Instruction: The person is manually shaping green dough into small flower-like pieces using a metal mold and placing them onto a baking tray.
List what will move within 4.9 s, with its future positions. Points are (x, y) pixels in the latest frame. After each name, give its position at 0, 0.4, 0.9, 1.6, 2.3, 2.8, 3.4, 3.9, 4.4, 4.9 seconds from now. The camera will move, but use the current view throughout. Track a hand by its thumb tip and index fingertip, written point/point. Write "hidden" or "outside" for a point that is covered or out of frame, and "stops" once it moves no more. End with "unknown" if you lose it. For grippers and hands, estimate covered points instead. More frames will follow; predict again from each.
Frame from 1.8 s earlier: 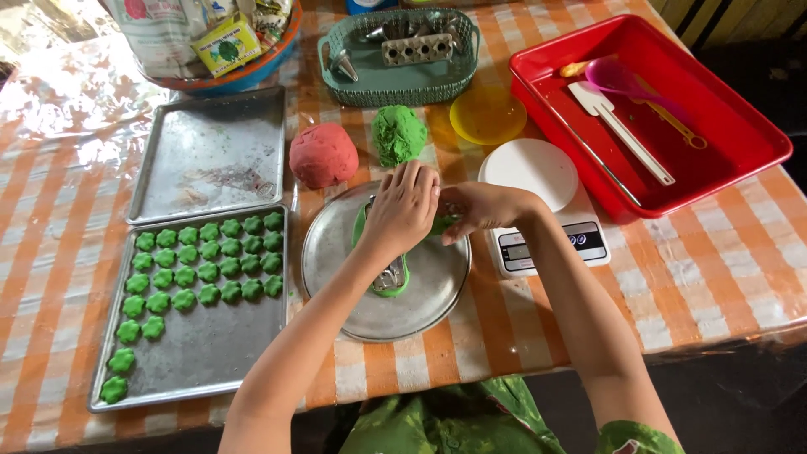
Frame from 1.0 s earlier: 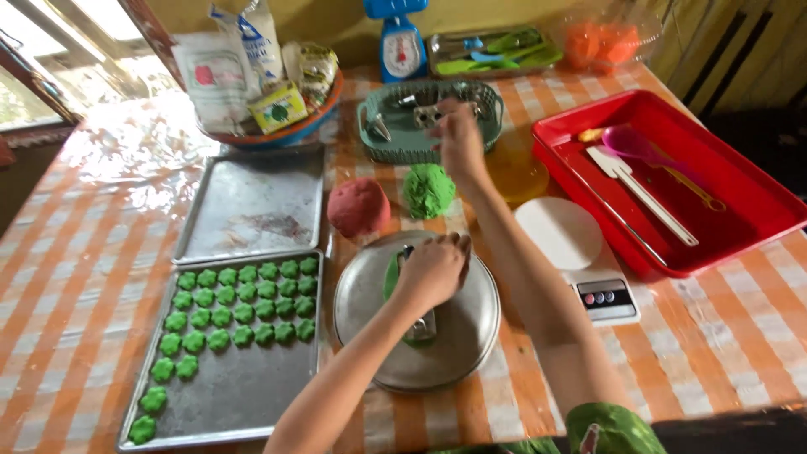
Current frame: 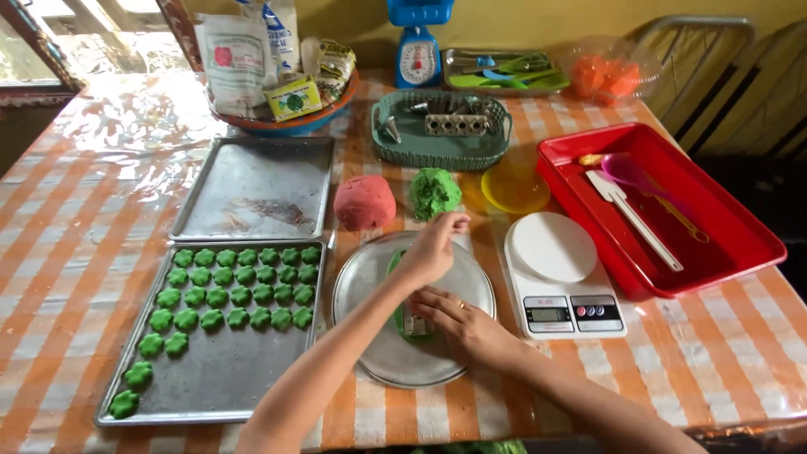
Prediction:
metal flower mold with black handle: (415, 300) (419, 290) (418, 286) (419, 288) (416, 289) (415, 288) (415, 288) (421, 290) (426, 287) (427, 282)
flattened strip of green dough: (400, 303) (400, 303) (396, 293) (392, 293) (391, 287) (384, 308) (479, 396) (468, 164) (460, 131) hidden
left hand: (450, 239)/(471, 222) (427, 219)/(448, 203) (386, 255)/(437, 239) (366, 281)/(380, 277) (402, 303)/(400, 257) (377, 318)/(379, 297) (477, 409)/(493, 406) (452, 142)/(479, 149) (459, 92)/(460, 108) (477, 160)/(467, 145)
right hand: (441, 320)/(414, 310) (434, 306)/(407, 300) (431, 307)/(408, 299) (433, 305)/(407, 298) (432, 303)/(405, 298) (428, 304)/(404, 299) (462, 311)/(408, 299) (465, 304)/(413, 301) (459, 299)/(417, 300) (456, 298)/(417, 297)

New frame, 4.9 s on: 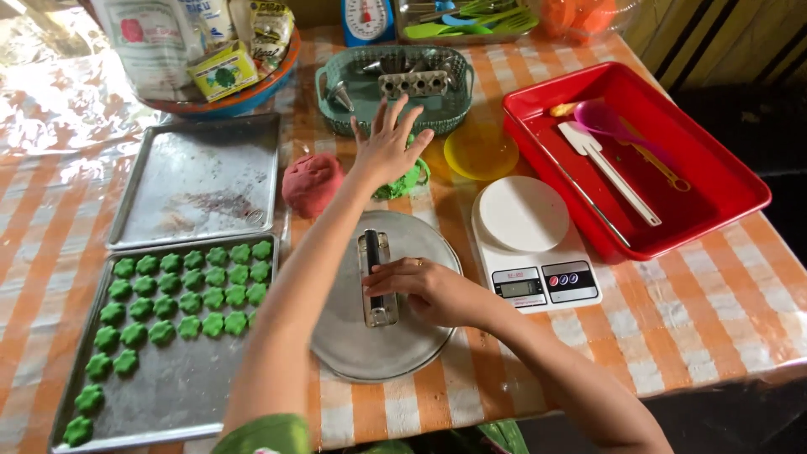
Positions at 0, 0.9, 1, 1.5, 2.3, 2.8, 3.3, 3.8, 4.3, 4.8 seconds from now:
left hand: (430, 127)/(421, 110) (406, 218)/(421, 196) (407, 218)/(421, 197) (409, 217)/(421, 197) stops
right hand: (412, 290)/(366, 296) (406, 286)/(392, 262) (407, 287)/(390, 265) (402, 285)/(389, 267) (401, 275)/(398, 263) (400, 267)/(399, 259) (419, 282)/(410, 278) (407, 288)/(391, 268) (406, 312)/(394, 294) (407, 319)/(407, 304)

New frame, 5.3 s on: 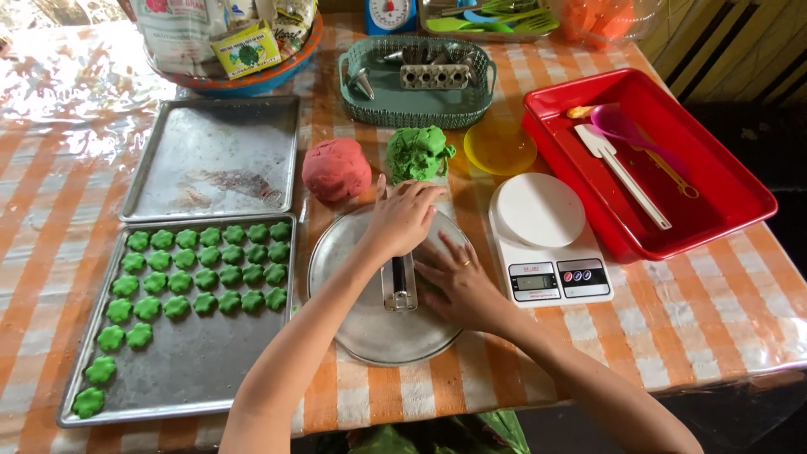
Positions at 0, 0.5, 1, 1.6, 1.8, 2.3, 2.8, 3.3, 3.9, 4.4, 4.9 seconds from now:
metal flower mold with black handle: (398, 267) (398, 266) (400, 266) (392, 265) (392, 265) (391, 263) (388, 201) (446, 220) (455, 226) (449, 229) (445, 230)
green dough flower: hidden hidden hidden hidden hidden hidden (399, 295) (399, 295) (397, 303) (117, 351) (127, 358)
left hand: (434, 209)/(442, 193) (434, 209)/(442, 192) (432, 203)/(443, 192) (343, 334)/(352, 313) (323, 333)/(326, 311) (421, 339)/(369, 288) (421, 338)/(369, 289) (404, 313)/(391, 274) (397, 316)/(393, 277) (116, 358)/(106, 348) (119, 361)/(108, 354)
right hand: (427, 300)/(413, 264) (432, 287)/(422, 280) (460, 288)/(444, 293) (440, 146)/(424, 148) (439, 148)/(418, 117) (400, 266)/(355, 252) (395, 196)/(370, 183) (450, 209)/(447, 198) (454, 206)/(449, 211) (448, 204)/(444, 213) (447, 206)/(443, 209)

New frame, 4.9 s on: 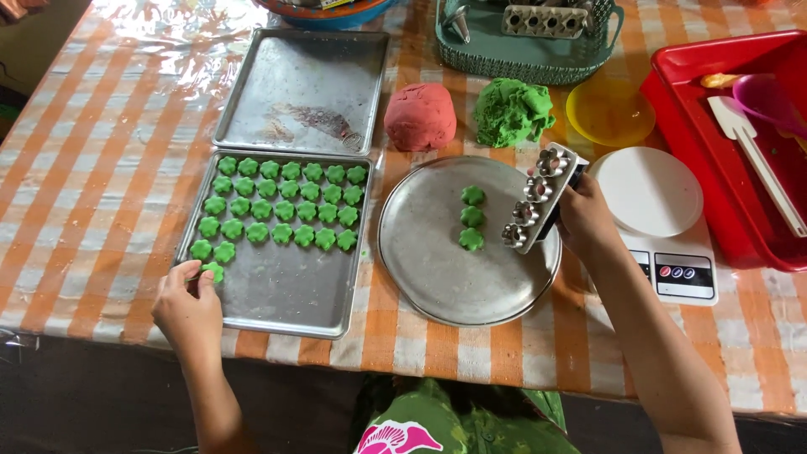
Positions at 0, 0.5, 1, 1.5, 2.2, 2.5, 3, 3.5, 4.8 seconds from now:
green dough flower: (473, 195) (473, 195) (473, 195) (473, 200) (417, 204) (196, 251) (203, 303) (207, 303) (209, 306)
left hand: (206, 272)/(198, 264) (214, 274)/(203, 268) (455, 207)/(463, 194) (466, 199)/(463, 190) (409, 202)/(425, 198) (197, 259)/(198, 245) (195, 298)/(196, 296) (198, 302)/(196, 296) (483, 237)/(477, 217)
right hand: (541, 172)/(536, 175) (536, 172)/(531, 178) (533, 186)/(531, 193) (534, 182)/(534, 195) (537, 184)/(534, 195) (543, 190)/(538, 189) (539, 186)/(529, 182) (535, 183)/(531, 191) (537, 191)/(537, 201)

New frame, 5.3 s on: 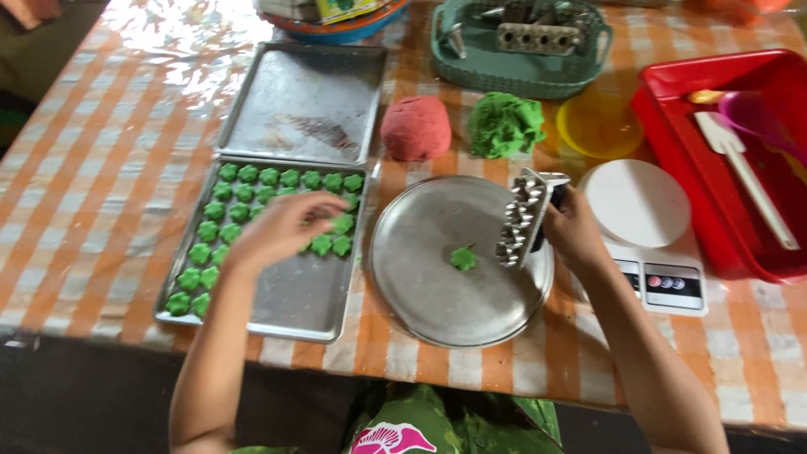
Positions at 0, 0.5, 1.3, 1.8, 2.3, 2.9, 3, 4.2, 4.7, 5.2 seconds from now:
metal flower mold with black handle: (530, 218) (530, 218) (530, 217) (525, 219) (526, 221) (519, 260) (512, 267) (507, 252) stops
green dough flower: (338, 223) (245, 258) stops
green dough flower: (463, 259) (463, 259) (463, 259) (469, 261) (467, 257) (473, 258) (471, 254) (234, 281) stops
left hand: (330, 228)/(347, 208) (237, 257)/(241, 240) (239, 255)/(243, 250) (460, 269)/(474, 253) (466, 269)/(463, 248) (475, 262)/(483, 218) (478, 259)/(481, 218) (229, 279)/(230, 270) (230, 277)/(227, 272) (249, 259)/(236, 254)
right hand: (527, 195)/(523, 200) (523, 191)/(517, 202) (526, 192)/(520, 202) (527, 198)/(525, 208) (525, 195)/(525, 208) (491, 240)/(491, 244) (484, 256)/(481, 251) (496, 240)/(507, 245) (497, 239)/(506, 244) (498, 238)/(500, 237)

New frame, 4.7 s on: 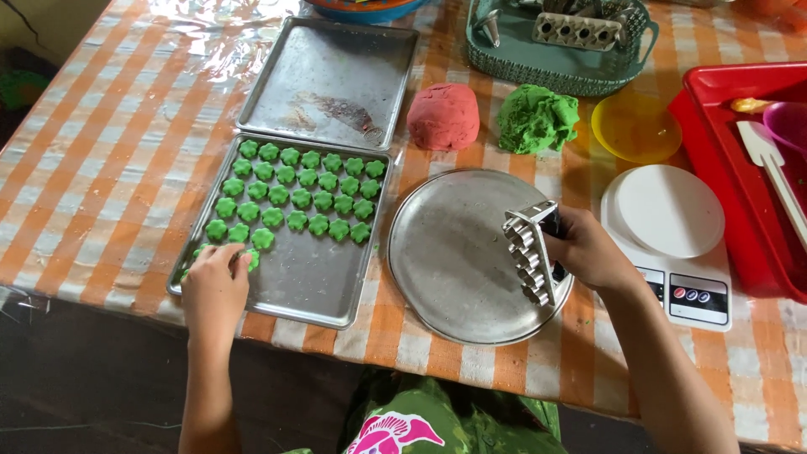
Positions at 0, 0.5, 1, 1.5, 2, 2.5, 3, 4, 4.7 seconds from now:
left hand: (246, 256)/(244, 251) (266, 240)/(252, 234) (266, 243)/(252, 232) (243, 224)/(244, 212) (269, 186)/(273, 168) (287, 180)/(285, 163) (286, 198)/(289, 186) (298, 195)/(299, 182) (324, 207)/(320, 192)

